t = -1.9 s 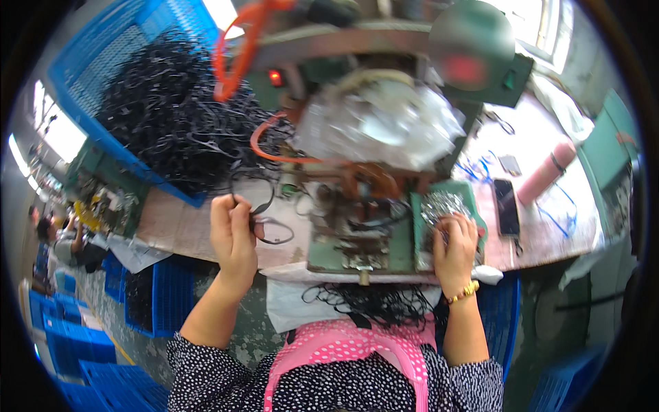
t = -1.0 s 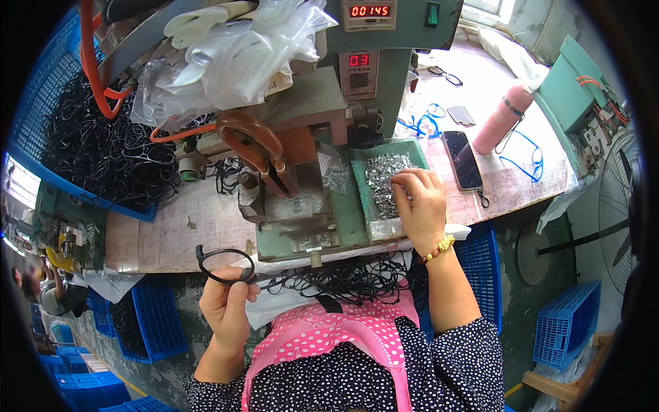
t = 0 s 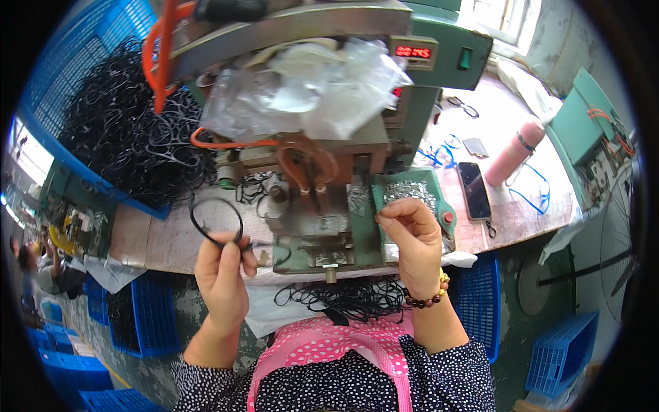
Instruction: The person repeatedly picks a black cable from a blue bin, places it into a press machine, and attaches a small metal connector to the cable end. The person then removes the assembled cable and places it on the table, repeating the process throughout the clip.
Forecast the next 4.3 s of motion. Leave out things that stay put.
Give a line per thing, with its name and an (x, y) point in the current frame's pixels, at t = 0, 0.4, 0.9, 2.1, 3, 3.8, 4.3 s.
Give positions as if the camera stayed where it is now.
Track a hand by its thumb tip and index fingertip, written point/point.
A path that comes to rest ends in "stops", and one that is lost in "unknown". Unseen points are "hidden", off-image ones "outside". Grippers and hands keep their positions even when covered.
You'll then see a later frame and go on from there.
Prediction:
black eyeglass frame: (239, 241) (232, 183) (235, 179) (316, 217) (371, 206) (371, 206) hidden
black eyeglass frame: hidden hidden hidden hidden hidden (149, 147) (217, 226)
left hand: (229, 246)/(238, 239) (211, 193)/(219, 174) (213, 190)/(221, 174) (311, 233)/(314, 217) (178, 179)/(175, 171) (145, 152)/(125, 129) (200, 233)/(206, 219)
right hand: (382, 222)/(386, 213) (328, 220)/(342, 187) (323, 222)/(337, 185) (402, 222)/(400, 211) (403, 221)/(407, 217) (416, 218)/(414, 213) (377, 219)/(376, 212)

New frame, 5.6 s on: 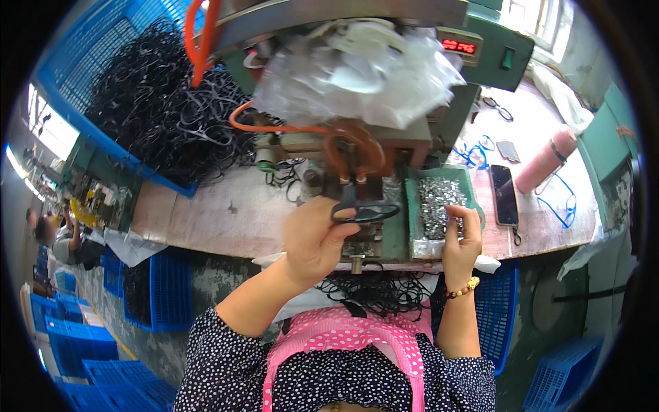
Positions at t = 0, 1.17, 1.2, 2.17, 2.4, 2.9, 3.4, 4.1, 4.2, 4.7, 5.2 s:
black eyeglass frame: (364, 211) (422, 196) (422, 196) hidden hidden hidden hidden hidden hidden hidden hidden
black eyeglass frame: hidden (128, 172) (129, 178) (256, 242) (274, 258) (329, 259) (326, 269) (329, 268) (329, 269) (327, 265) (279, 235)
left hand: (357, 229)/(349, 216) (137, 178)/(135, 182) (138, 182)/(136, 185) (250, 237)/(269, 232) (265, 254)/(287, 250) (313, 271)/(331, 267) (318, 273)/(334, 270) (324, 271)/(339, 269) (325, 270)/(340, 267) (324, 271)/(338, 268) (269, 237)/(287, 230)
right hand: (451, 221)/(450, 210) (448, 218)/(452, 214) (449, 219)/(452, 214) (442, 217)/(445, 209) (441, 217)/(445, 215) (465, 198)/(462, 198) (457, 225)/(455, 213) (454, 227)/(454, 215) (451, 226)/(452, 216) (449, 219)/(451, 210) (416, 224)/(421, 217)

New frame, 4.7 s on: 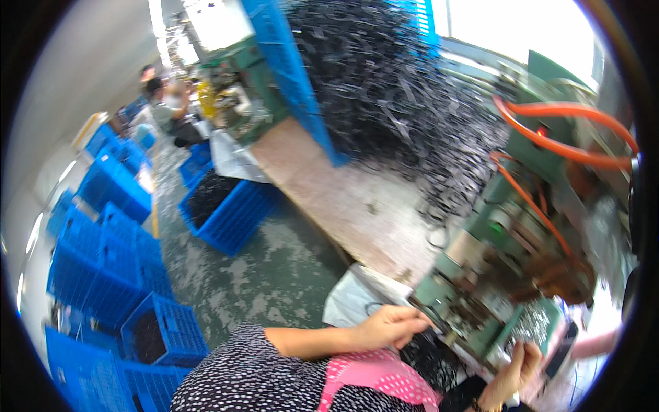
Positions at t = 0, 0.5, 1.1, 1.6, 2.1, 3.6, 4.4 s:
black eyeglass frame: (414, 313) (413, 269) (451, 219) (460, 268) (492, 280) (516, 306) (516, 306)
black eyeglass frame: hidden hidden hidden hidden hidden (392, 119) (361, 171)
left hand: (423, 323)/(431, 327) (421, 273)/(434, 275) (459, 230)/(470, 222) (472, 281)/(488, 280) (492, 298)/(502, 293) (400, 125)/(394, 135) (361, 171)/(356, 171)
right hand: (523, 344)/(531, 338) (512, 336)/(520, 333) (495, 306)/(511, 300) (496, 304)/(522, 288) (540, 342)/(554, 334) (525, 342)/(528, 342) (527, 345)/(528, 342)

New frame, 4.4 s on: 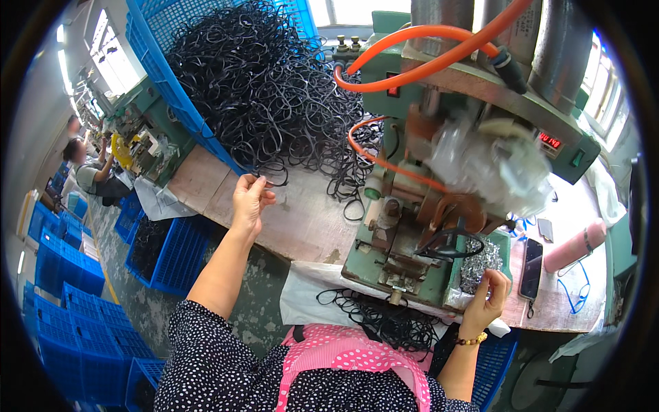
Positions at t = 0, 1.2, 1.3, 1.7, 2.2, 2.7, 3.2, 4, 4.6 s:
black eyeglass frame: (264, 175) (414, 243) (425, 242) (429, 253) (448, 247) (448, 247) (448, 247) hidden hidden
black eyeglass frame: hidden hidden hidden hidden hidden hidden (260, 118) (369, 181) (425, 239)
left hand: (263, 176)/(259, 178) (399, 254)/(410, 246) (407, 254)/(416, 244) (415, 264)/(420, 250) (389, 240)/(396, 229) (276, 105)/(286, 91) (255, 108)/(248, 107) (359, 187)/(366, 178) (414, 255)/(418, 243)
right hand: (486, 277)/(486, 274) (436, 254)/(454, 233) (453, 255)/(467, 236) (496, 278)/(500, 268) (469, 271)/(473, 269) (479, 273)/(480, 271) (481, 275)/(481, 271) (418, 247)/(445, 221) (460, 256)/(473, 236)

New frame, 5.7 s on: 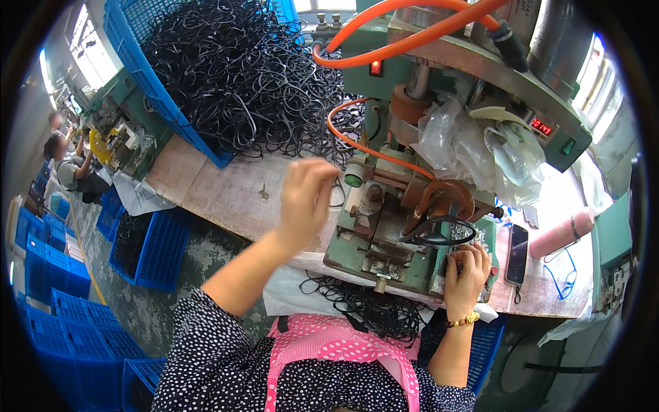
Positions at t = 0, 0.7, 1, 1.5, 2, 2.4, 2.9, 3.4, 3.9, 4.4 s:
black eyeglass frame: hidden hidden (268, 125) (352, 178) (365, 218) (426, 221) (420, 226) (436, 232) stops
left hand: (331, 181)/(337, 169) (293, 131)/(303, 125) (273, 135)/(274, 130) (327, 183)/(340, 170) (360, 225)/(366, 214) (403, 241)/(406, 228) (401, 241)/(404, 228) (335, 211)/(336, 196) (308, 222)/(304, 218) (302, 230)/(299, 225)
right hand: (456, 258)/(459, 254) (463, 261)/(465, 254) (462, 262)/(461, 257) (423, 240)/(432, 225) (412, 239)/(435, 208) (474, 253)/(487, 234) (433, 265)/(437, 257) (453, 260)/(456, 259) (462, 262)/(465, 257) (453, 266)/(460, 258)

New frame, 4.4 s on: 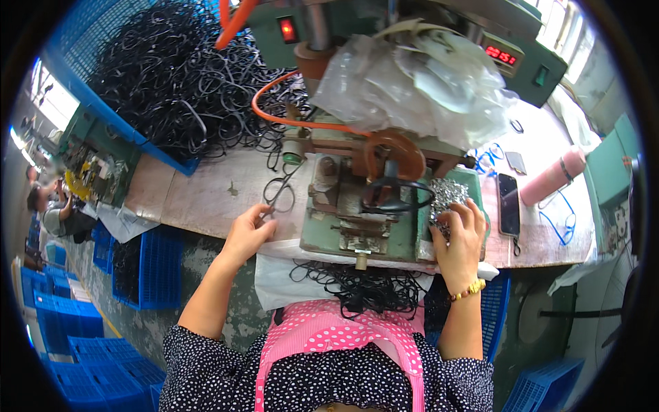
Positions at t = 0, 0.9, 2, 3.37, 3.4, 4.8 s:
black eyeglass frame: (280, 192) (264, 203) (279, 152) (285, 144) (284, 146) (396, 196)
left hand: (276, 219)/(273, 215) (262, 211)/(275, 206) (275, 161)/(282, 146) (276, 159)/(284, 145) (276, 160)/(284, 146) (283, 187)/(282, 172)
right hand: (439, 228)/(445, 219) (461, 221)/(458, 211) (384, 206)/(396, 181) (368, 202)/(393, 164) (368, 202)/(393, 163) (451, 219)/(452, 214)

